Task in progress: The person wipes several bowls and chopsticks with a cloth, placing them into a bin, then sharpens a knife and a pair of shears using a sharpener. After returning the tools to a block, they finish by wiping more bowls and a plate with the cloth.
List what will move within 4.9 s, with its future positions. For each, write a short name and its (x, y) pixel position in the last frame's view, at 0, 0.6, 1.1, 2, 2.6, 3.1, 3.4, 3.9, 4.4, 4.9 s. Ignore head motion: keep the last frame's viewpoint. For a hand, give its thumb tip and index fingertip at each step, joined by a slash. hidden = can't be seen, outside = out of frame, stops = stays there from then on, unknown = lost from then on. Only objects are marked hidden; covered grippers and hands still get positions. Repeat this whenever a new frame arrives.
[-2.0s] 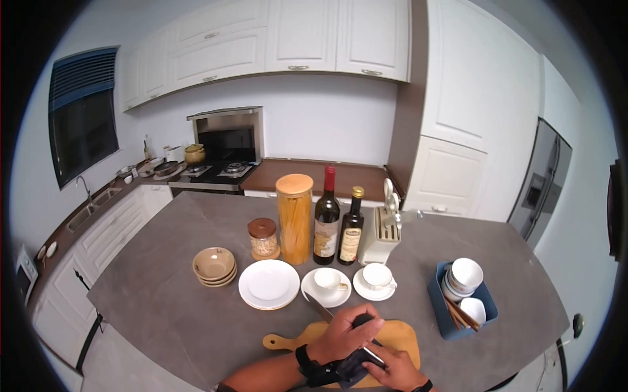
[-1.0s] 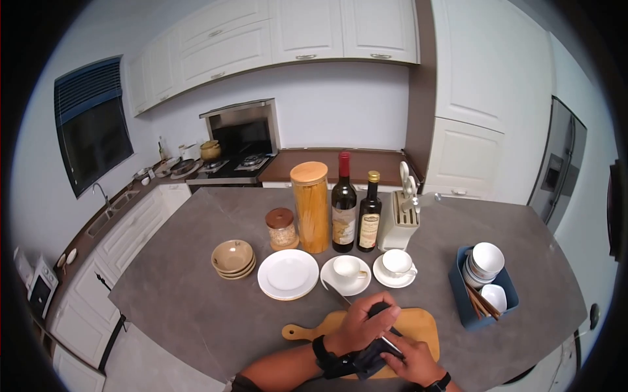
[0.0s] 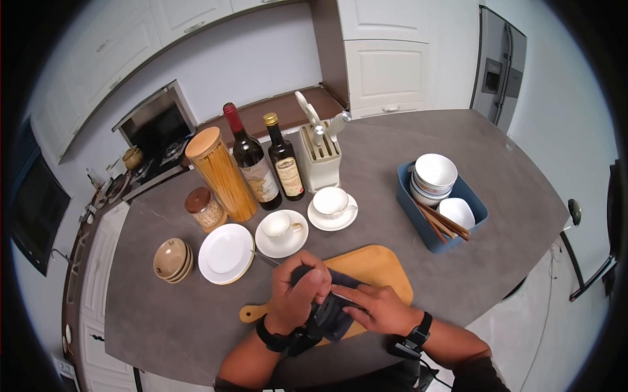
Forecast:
large knife with silver handle: (309, 282) (367, 313) (412, 313) (363, 179) (348, 165) (317, 141) (318, 143) (320, 144) stops
black knife sharpener: (304, 297) (301, 301) (300, 298) (296, 301) (295, 300) (295, 301) (295, 301) (297, 301) (293, 302) (292, 303)
right hand: (350, 311)/(334, 287) (403, 334)/(379, 318) (450, 339)/(430, 320) (398, 211)/(388, 184) (370, 175)/(365, 156) (326, 140)/(323, 129) (328, 141)/(324, 128) (308, 143)/(309, 135) (303, 140)/(308, 141) (410, 236)/(415, 223)

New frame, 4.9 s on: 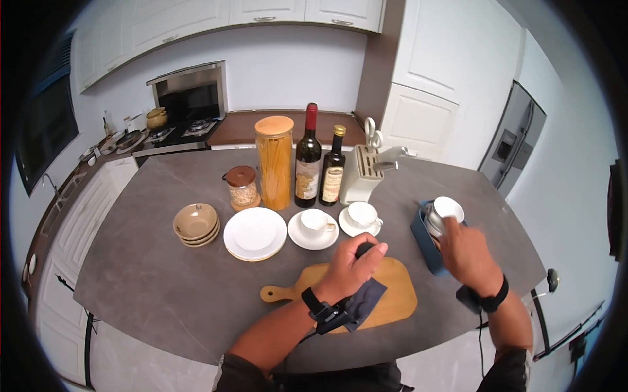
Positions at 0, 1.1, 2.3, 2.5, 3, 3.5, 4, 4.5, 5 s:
small knife with white handle: hidden (381, 308) (378, 306) (375, 303) (373, 300) (355, 290) (374, 307) (355, 295) (374, 305)
right hand: (444, 239)/(449, 230) (394, 324)/(391, 311) (388, 323)/(384, 306) (383, 317)/(378, 301) (382, 317)/(377, 300) (366, 305)/(361, 290) (384, 323)/(378, 305) (363, 307)/(359, 291) (385, 322)/(380, 306)

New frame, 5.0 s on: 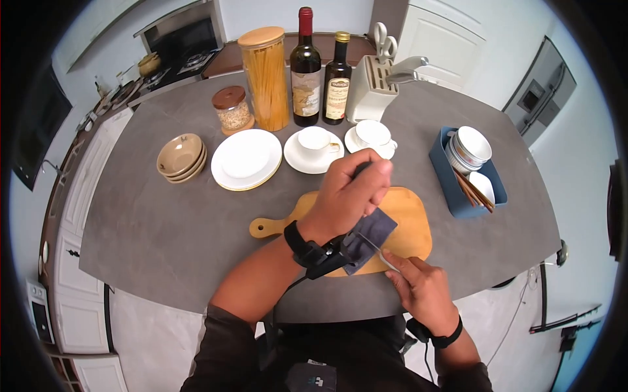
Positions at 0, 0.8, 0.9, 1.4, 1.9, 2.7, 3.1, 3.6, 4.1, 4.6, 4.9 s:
small knife with white handle: (381, 252) (376, 244) (366, 236) (381, 248) (364, 228) (384, 246) (356, 225) (383, 248) (358, 229) (361, 234) (355, 228)
black knife sharpener: (351, 201) (365, 209) (368, 210) (374, 212) (380, 212) (370, 208) (360, 208) (359, 208) (358, 203) (350, 202) (349, 202)
left hand: (383, 163)/(384, 187) (374, 154)/(383, 186) (374, 155)/(384, 186) (372, 155)/(380, 186) (373, 153)/(381, 188) (371, 153)/(379, 187) (376, 155)/(378, 191) (375, 158)/(379, 190) (373, 156)/(378, 189) (378, 160)/(379, 191) (373, 157)/(377, 189)
right hand: (392, 275)/(387, 254) (384, 263)/(381, 242) (375, 254)/(371, 233) (389, 268)/(386, 247) (370, 248)/(369, 229) (393, 269)/(389, 246) (366, 246)/(361, 225) (396, 269)/(390, 247) (370, 249)/(364, 227) (372, 252)/(366, 230) (366, 248)/(362, 226)

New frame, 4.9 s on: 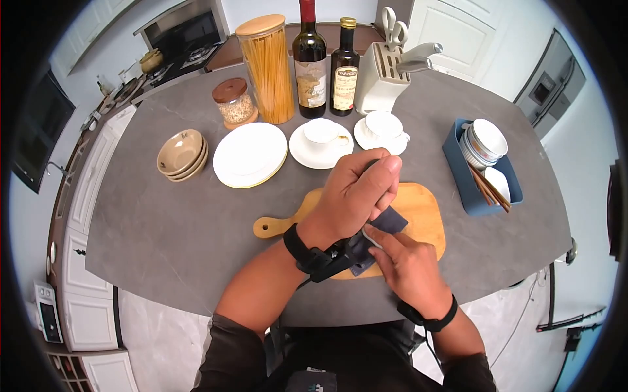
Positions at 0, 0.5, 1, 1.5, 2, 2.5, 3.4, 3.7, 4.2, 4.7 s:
small knife with white handle: (365, 231) (378, 241) (363, 229) (375, 239) (388, 250) (365, 230) (362, 230) (387, 250) (378, 242) (376, 238)
right hand: (377, 253)/(373, 229) (390, 264)/(384, 240) (373, 251)/(369, 228) (385, 262)/(381, 239) (398, 273)/(394, 249) (376, 253)/(372, 229) (374, 248)/(369, 225) (398, 277)/(395, 251) (389, 265)/(384, 240) (386, 262)/(383, 238)

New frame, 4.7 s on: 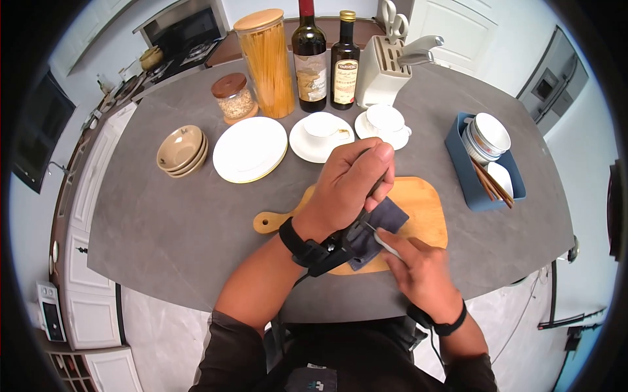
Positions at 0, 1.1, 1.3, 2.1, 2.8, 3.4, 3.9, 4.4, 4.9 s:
small knife with white handle: (377, 233) (384, 240) (399, 254) (383, 239) (364, 224) (429, 258) (480, 171) (430, 38) (403, 42)
right hand: (387, 258)/(384, 233) (395, 266)/(391, 241) (407, 279)/(404, 253) (394, 266)/(389, 241) (371, 244)/(366, 220) (437, 283)/(439, 259) (506, 201)/(506, 186) (448, 31)/(449, 31) (411, 30)/(412, 31)

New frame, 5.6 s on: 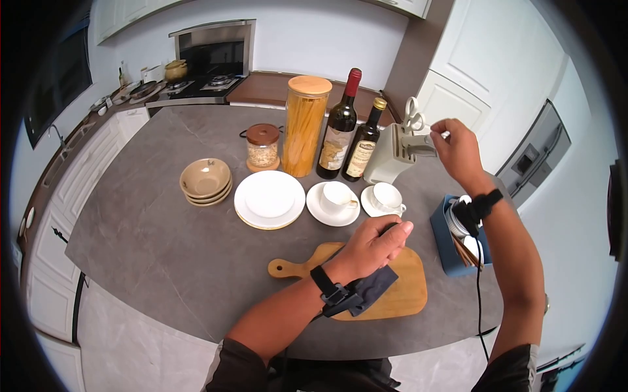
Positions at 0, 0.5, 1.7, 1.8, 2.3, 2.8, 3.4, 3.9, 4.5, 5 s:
black knife sharpener: (376, 255) (377, 256) (380, 257) (379, 257) (379, 256) (386, 259) stops
right hand: (435, 137)/(436, 132) (414, 229)/(417, 228) (421, 115)/(430, 115) (416, 114)/(425, 113) (419, 98)/(427, 94) (437, 148)/(448, 147) (420, 156)/(421, 158) (432, 147)/(431, 146) (444, 157)/(445, 154) (429, 146)/(429, 142)

